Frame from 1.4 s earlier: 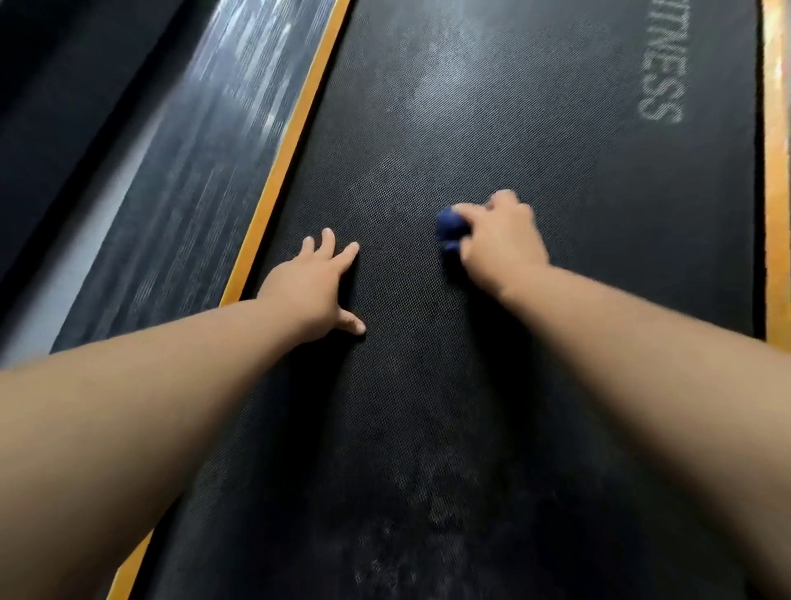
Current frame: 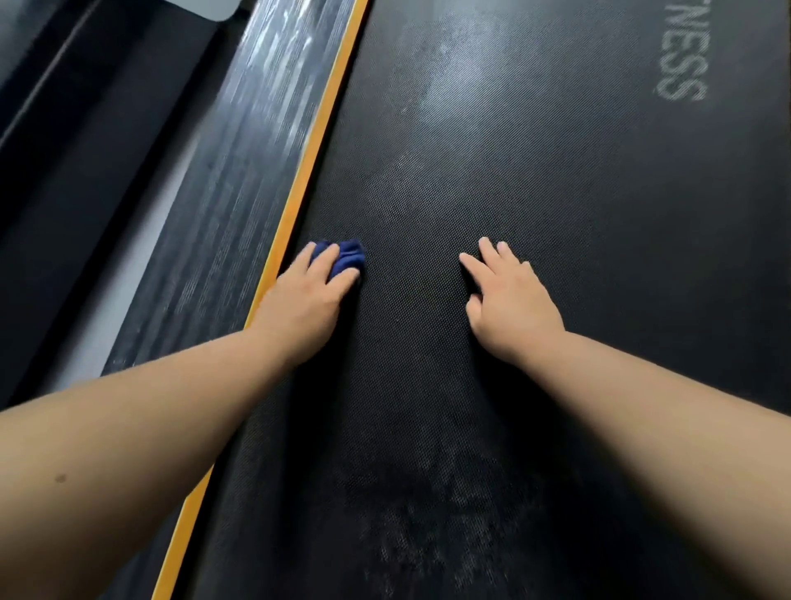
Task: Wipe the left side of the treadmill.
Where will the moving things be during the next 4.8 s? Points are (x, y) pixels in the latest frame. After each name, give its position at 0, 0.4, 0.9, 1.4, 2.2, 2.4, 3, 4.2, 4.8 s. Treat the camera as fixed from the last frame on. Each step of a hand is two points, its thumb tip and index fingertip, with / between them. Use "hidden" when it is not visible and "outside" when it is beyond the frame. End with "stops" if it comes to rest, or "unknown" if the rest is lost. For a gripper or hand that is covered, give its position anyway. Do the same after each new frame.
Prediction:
blue cleaning cloth: (340, 257) (336, 254) (335, 234) (384, 220) (382, 180) (475, 210) (392, 272) (317, 277) (302, 282)
left hand: (327, 299)/(342, 272) (330, 270)/(318, 243) (315, 244)/(312, 226) (373, 228)/(379, 221) (359, 180)/(374, 175) (459, 227)/(480, 215) (355, 285)/(381, 271) (231, 346)/(240, 287) (227, 378)/(239, 292)
right hand: (473, 293)/(464, 251) (471, 299)/(463, 250) (473, 293)/(471, 249) (489, 284)/(498, 242) (492, 285)/(500, 239) (493, 285)/(501, 237) (494, 286)/(501, 240) (332, 291)/(327, 267) (314, 293)/(312, 268)

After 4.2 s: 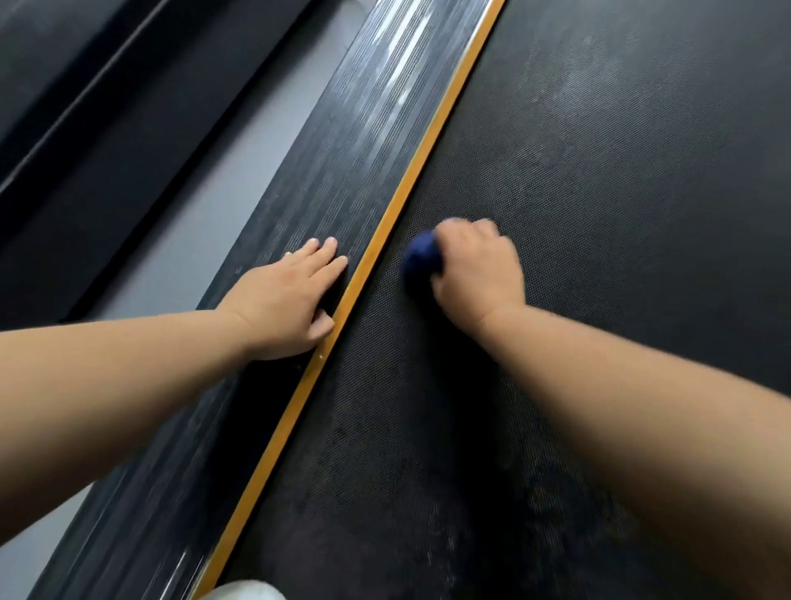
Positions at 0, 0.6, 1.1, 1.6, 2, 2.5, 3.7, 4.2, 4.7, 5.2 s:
blue cleaning cloth: (425, 254) (406, 257) (416, 255) (433, 259) (428, 279) (462, 289) (540, 297) (574, 293) (639, 315) (664, 325)
left hand: (332, 306)/(347, 249) (322, 338)/(348, 254) (322, 348)/(352, 254) (341, 315)/(357, 226) (340, 307)/(358, 223) (379, 333)/(405, 262) (423, 376)/(447, 279) (457, 382)/(500, 286) (508, 381)/(552, 292) (525, 382)/(569, 289)
right hand: (438, 271)/(438, 246) (417, 270)/(417, 244) (431, 260)/(429, 235) (449, 275)/(443, 251) (455, 286)/(438, 264) (487, 298)/(469, 274) (531, 319)/(561, 295) (587, 314)/(585, 285) (654, 335)/(648, 306) (674, 349)/(666, 317)

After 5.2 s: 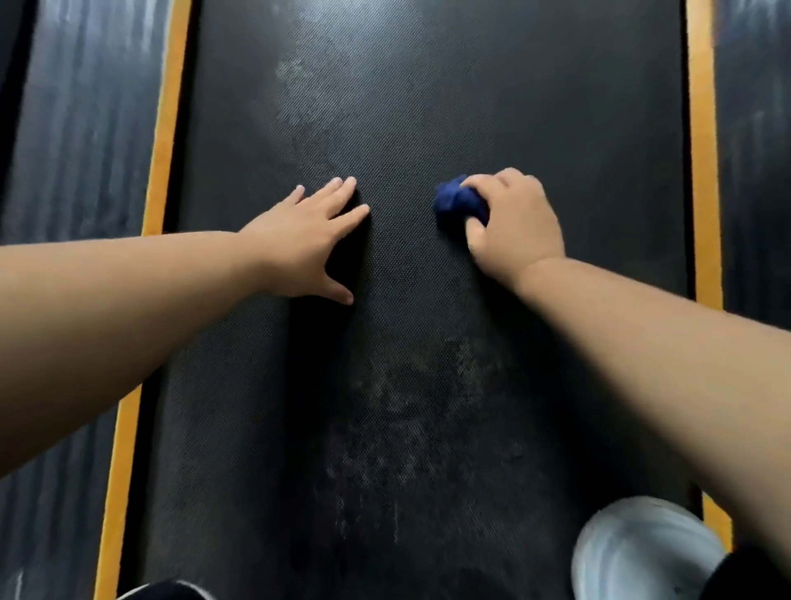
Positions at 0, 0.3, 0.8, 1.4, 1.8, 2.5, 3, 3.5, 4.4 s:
blue cleaning cloth: (460, 200) (410, 314) (438, 330) (585, 247) (587, 251) (631, 262) (632, 232) (639, 282) (632, 334)
left hand: (354, 301)/(367, 197) (373, 295)/(390, 194) (411, 289)/(433, 192) (466, 316)/(487, 219) (498, 291)/(534, 199) (533, 315)/(559, 219) (545, 328)/(566, 221) (544, 326)/(564, 221) (534, 383)/(531, 287)
right hand: (472, 219)/(462, 192) (439, 325)/(422, 311) (476, 345)/(449, 328) (609, 256)/(589, 231) (615, 263)/(593, 234) (647, 287)/(641, 258) (671, 235)/(652, 211) (664, 309)/(654, 273) (654, 357)/(648, 318)

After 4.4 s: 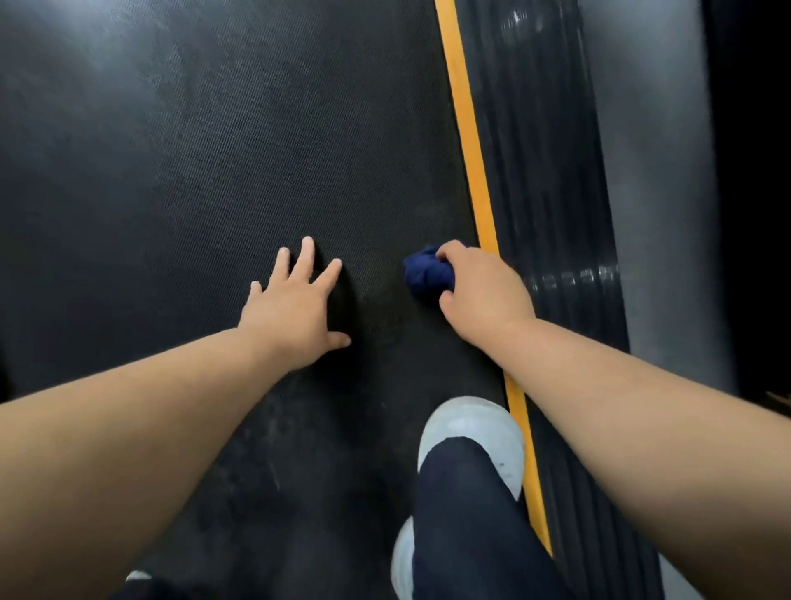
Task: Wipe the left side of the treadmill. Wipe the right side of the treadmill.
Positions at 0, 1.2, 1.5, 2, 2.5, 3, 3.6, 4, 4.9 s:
blue cleaning cloth: (428, 271) (366, 372) (406, 376) (462, 368) (487, 346) (482, 306) (489, 356) (457, 339) (484, 381)
left hand: (353, 335)/(337, 250) (365, 388)/(362, 344) (404, 389)/(408, 351) (449, 394)/(468, 369) (482, 355)/(494, 332) (480, 314)/(488, 288) (475, 366)/(494, 339) (446, 349)/(460, 318) (484, 396)/(487, 358)
right hand: (446, 287)/(439, 253) (484, 365)/(524, 301) (518, 392)/(559, 337) (520, 386)/(556, 336) (513, 353)/(541, 305) (523, 350)/(540, 305) (523, 350)/(540, 304) (522, 350)/(541, 304) (522, 344)/(534, 306)

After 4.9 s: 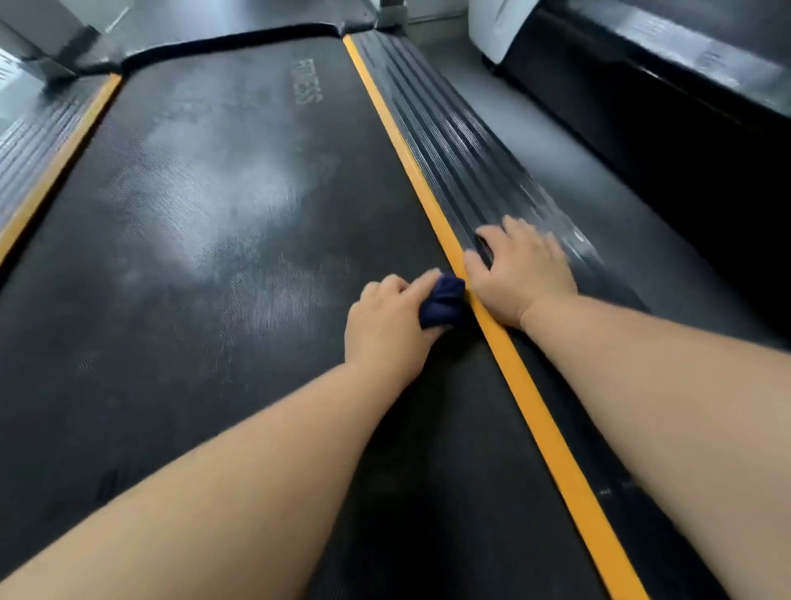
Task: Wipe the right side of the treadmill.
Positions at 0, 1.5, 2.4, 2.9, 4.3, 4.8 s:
blue cleaning cloth: (442, 301) (313, 332) (292, 312) (283, 299) (166, 354) (163, 379)
left hand: (447, 322)/(437, 269) (274, 389)/(254, 314) (271, 390)/(252, 313) (240, 404)/(223, 314) (151, 422)/(133, 329) (147, 423)/(127, 337)
right hand: (469, 251)/(476, 230) (328, 340)/(299, 311) (307, 313)/(281, 291) (294, 301)/(273, 278) (176, 356)/(141, 341) (178, 391)/(138, 366)

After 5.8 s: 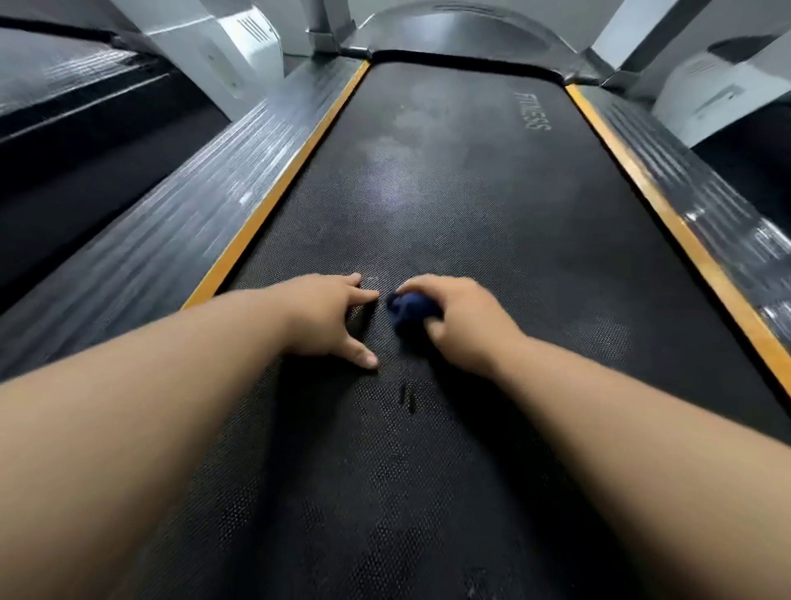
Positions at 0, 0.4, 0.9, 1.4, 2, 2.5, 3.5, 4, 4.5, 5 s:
blue cleaning cloth: (413, 310) (352, 332) (346, 327) (323, 317) (305, 308) (312, 242) (265, 261) (283, 229) (215, 331) (198, 351)
left hand: (378, 364)/(377, 279) (341, 362)/(337, 276) (340, 361)/(330, 275) (256, 352)/(242, 261) (249, 361)/(231, 247) (246, 366)/(219, 246) (179, 312)/(231, 258) (145, 300)/(193, 255) (124, 312)/(182, 268) (127, 382)/(147, 327)
right hand: (435, 320)/(401, 287) (371, 339)/(338, 316) (362, 338)/(327, 312) (323, 329)/(312, 275) (315, 320)/(298, 290) (324, 250)/(330, 238) (272, 270)/(271, 250) (300, 243)/(293, 213) (236, 342)/(223, 338) (184, 368)/(202, 354)

